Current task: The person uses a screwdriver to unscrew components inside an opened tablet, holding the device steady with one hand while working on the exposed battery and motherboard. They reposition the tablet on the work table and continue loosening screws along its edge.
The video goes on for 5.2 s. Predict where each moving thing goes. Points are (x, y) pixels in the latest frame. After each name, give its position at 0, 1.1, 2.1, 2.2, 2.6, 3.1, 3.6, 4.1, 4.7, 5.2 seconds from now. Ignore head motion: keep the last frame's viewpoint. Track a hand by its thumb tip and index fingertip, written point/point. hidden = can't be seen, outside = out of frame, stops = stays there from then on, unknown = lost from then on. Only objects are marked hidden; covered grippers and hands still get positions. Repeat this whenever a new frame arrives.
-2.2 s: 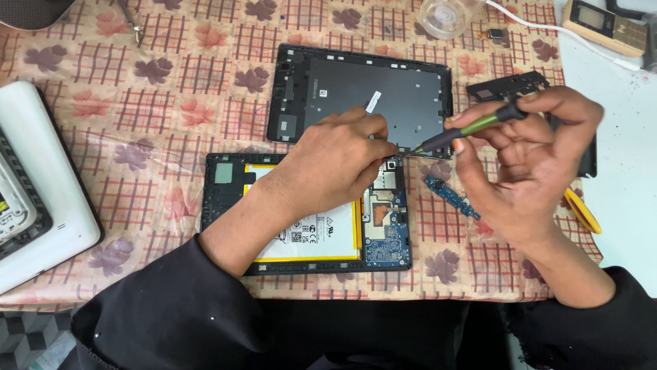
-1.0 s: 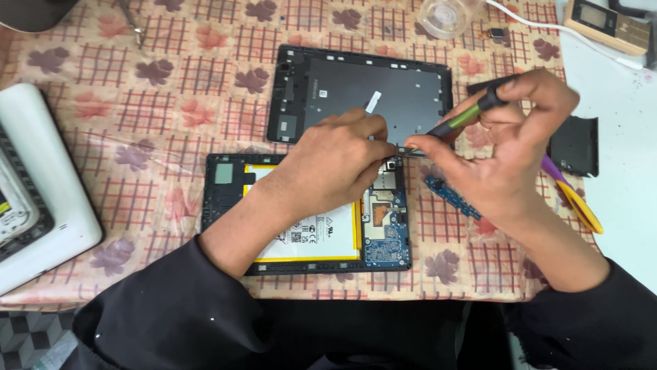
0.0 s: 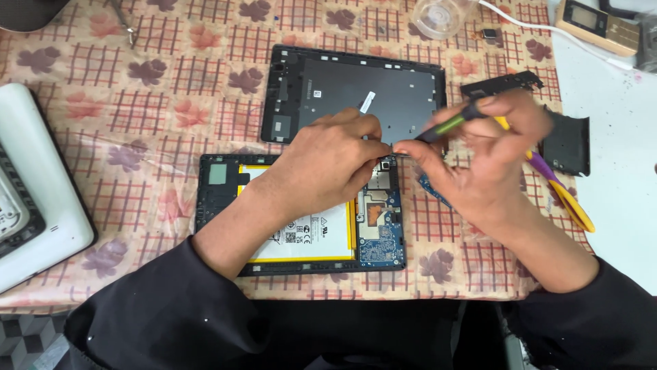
green and black screwdriver: (443, 127) (429, 123) (437, 111) (445, 121) (425, 146) (416, 130) (479, 102) (451, 141) (456, 134) (456, 153)
black tablet back cover: (353, 100) (353, 100) (353, 100) (353, 100) (353, 100) (353, 100) (353, 100) (355, 101) (314, 93) (300, 90)
left hand: (370, 163)/(382, 157) (373, 164)/(384, 155) (370, 162)/(381, 155) (367, 164)/(380, 155) (365, 164)/(365, 161) (372, 162)/(372, 157) (369, 155)/(373, 151) (360, 145)/(356, 146) (312, 135)/(306, 132) (279, 128)/(270, 133)
right hand: (410, 143)/(471, 97) (411, 139)/(460, 96) (416, 118)/(479, 71) (408, 132)/(491, 79) (382, 154)/(457, 120) (402, 144)/(439, 101) (470, 102)/(528, 66) (431, 159)/(429, 150) (428, 140)/(428, 137) (431, 180)/(447, 167)

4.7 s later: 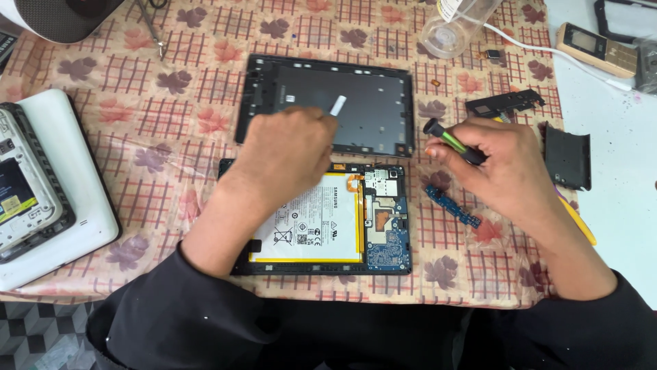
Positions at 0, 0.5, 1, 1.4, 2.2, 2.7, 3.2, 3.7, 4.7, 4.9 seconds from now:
green and black screwdriver: (462, 148) (461, 166) (451, 174) (454, 166) (447, 156) (448, 138) (444, 139) (444, 145) (421, 188) (424, 187)
opened tablet with exposed battery: (311, 218) (311, 218) (311, 218) (309, 215) (336, 257) (312, 256) (276, 262) (285, 254) (304, 239) (307, 239)
black tablet back cover: (325, 105) (312, 102) stops
small blue circuit board: (452, 206) (452, 206) (448, 205) (430, 184) (438, 160) (437, 176) (432, 173) (422, 169) (403, 225) (398, 227)
left hand: (321, 145)/(316, 142) (290, 137)/(282, 142) (318, 174)/(307, 164) (331, 268)/(346, 208) (295, 288)/(349, 281) (289, 299)/(285, 270) (172, 294)/(232, 259) (282, 321)/(248, 242) (368, 242)/(378, 219) (360, 254)/(380, 230)
right hand: (434, 153)/(434, 150) (437, 193)/(453, 180) (435, 210)/(441, 195) (432, 194)/(438, 182) (434, 173)/(435, 167) (441, 156)/(432, 141) (437, 156)/(427, 143) (426, 167)/(425, 151) (402, 215)/(389, 199) (410, 212)/(400, 197)

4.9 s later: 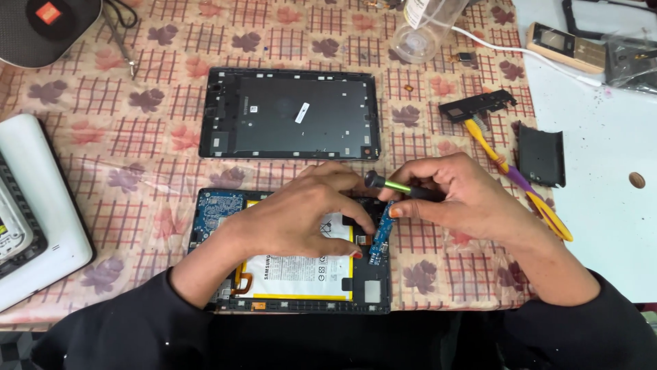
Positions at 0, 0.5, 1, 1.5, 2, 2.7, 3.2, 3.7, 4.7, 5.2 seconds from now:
green and black screwdriver: (409, 190) (425, 158) (404, 172) (406, 170) (408, 171) (400, 187) (402, 190) (406, 187) (410, 188) (412, 178)
small blue circuit board: (382, 232) (399, 210) (382, 222) (382, 223) (382, 225) (380, 236) (382, 239) (381, 242) hidden hidden
left hand: (348, 261)/(367, 235) (359, 256)/(361, 236) (358, 253)/(360, 236) (359, 253)/(360, 237) (359, 254)/(361, 237) (359, 256)/(361, 238) (360, 273)/(361, 242) (364, 265)/(376, 232) (360, 257)/(361, 239) (377, 253)/(384, 240)
right hand: (396, 215)/(386, 201) (407, 181)/(401, 170) (386, 198)/(379, 186) (386, 197)/(380, 184) (387, 199)/(381, 186) (381, 214)/(376, 200) (384, 217)/(380, 202) (389, 206)/(383, 200) (395, 203)/(385, 189) (396, 195)/(390, 183)

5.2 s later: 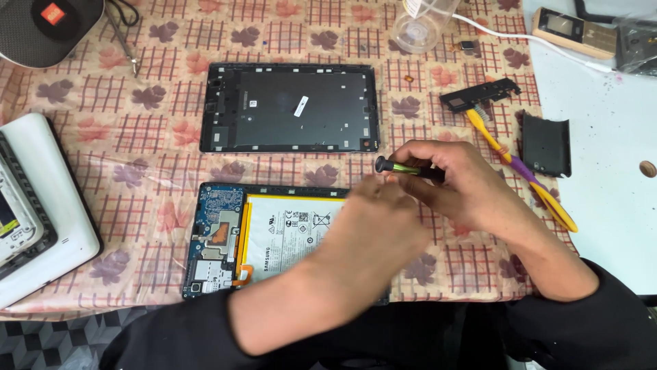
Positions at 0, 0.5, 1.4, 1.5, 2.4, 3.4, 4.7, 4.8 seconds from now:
green and black screwdriver: (416, 171) (427, 183) (419, 186) (417, 185) (493, 131) (496, 103) (440, 236) (436, 235)
small blue circuit board: hidden (375, 232) (374, 219) (374, 219) (373, 230) (373, 230) hidden hidden
black plastic speaker cover strip: (479, 95) (479, 95) (479, 95) (479, 95) (479, 95) (469, 96) (374, 245) (374, 246)
left hand: (381, 246)/(387, 233) (355, 260)/(360, 233) (357, 265)/(358, 243) (360, 266)/(354, 258) (349, 262)/(354, 235) (346, 261)/(359, 232) (371, 271)/(368, 204) (383, 289)/(372, 203)
right hand: (400, 188)/(393, 176) (387, 188)/(383, 181) (387, 192)/(383, 186) (386, 192)/(383, 186) (490, 131)/(482, 111) (495, 113)/(476, 86) (428, 236)/(394, 247) (429, 239)/(390, 247)

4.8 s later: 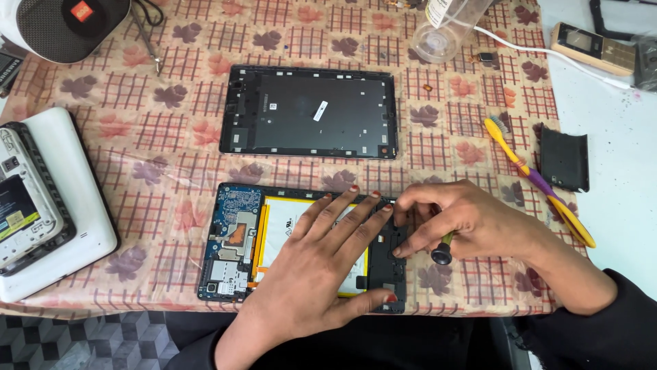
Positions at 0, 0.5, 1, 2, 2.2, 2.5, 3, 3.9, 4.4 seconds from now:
green and black screwdriver: (445, 245) (428, 246) (463, 238) (466, 130) (454, 128) (448, 135) (467, 130) (457, 139) (449, 157)
black tablet back cover: (309, 111) (309, 111) (309, 111) (309, 111) (309, 111) (319, 117) (352, 139) stops
left hand: (392, 296)/(384, 209) (391, 306)/(381, 210) (390, 291)/(378, 223) (404, 290)/(392, 230) (405, 291)/(392, 232) (404, 293)/(390, 231) (402, 293)/(389, 233) (400, 291)/(388, 237) (402, 296)/(386, 243)
right hand: (438, 248)/(399, 254) (432, 248)/(395, 252) (424, 245)/(402, 232) (451, 150)/(499, 98) (443, 139)/(505, 110) (435, 152)/(479, 118) (452, 149)/(504, 96) (444, 159)/(492, 110) (438, 179)/(485, 109)

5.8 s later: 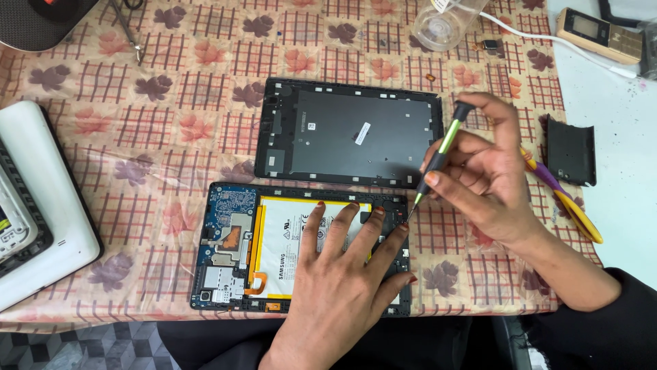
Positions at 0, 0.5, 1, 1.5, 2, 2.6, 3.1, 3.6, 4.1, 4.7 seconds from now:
green and black screwdriver: (441, 154) (450, 166) (445, 188) (437, 198) (453, 200) (457, 200) (441, 193) (456, 187) (438, 194) (448, 187)
left hand: (409, 276)/(397, 230) (409, 278)/(391, 230) (402, 292)/(381, 227) (393, 300)/(380, 229) stops
right hand: (432, 174)/(468, 98) (438, 190)/(483, 118) (433, 209)/(475, 151) (433, 218)/(455, 175) (422, 212)/(476, 155) (428, 207)/(475, 166) (428, 207)/(466, 155) (438, 200)/(494, 149) (437, 216)/(469, 173) (419, 218)/(496, 160)

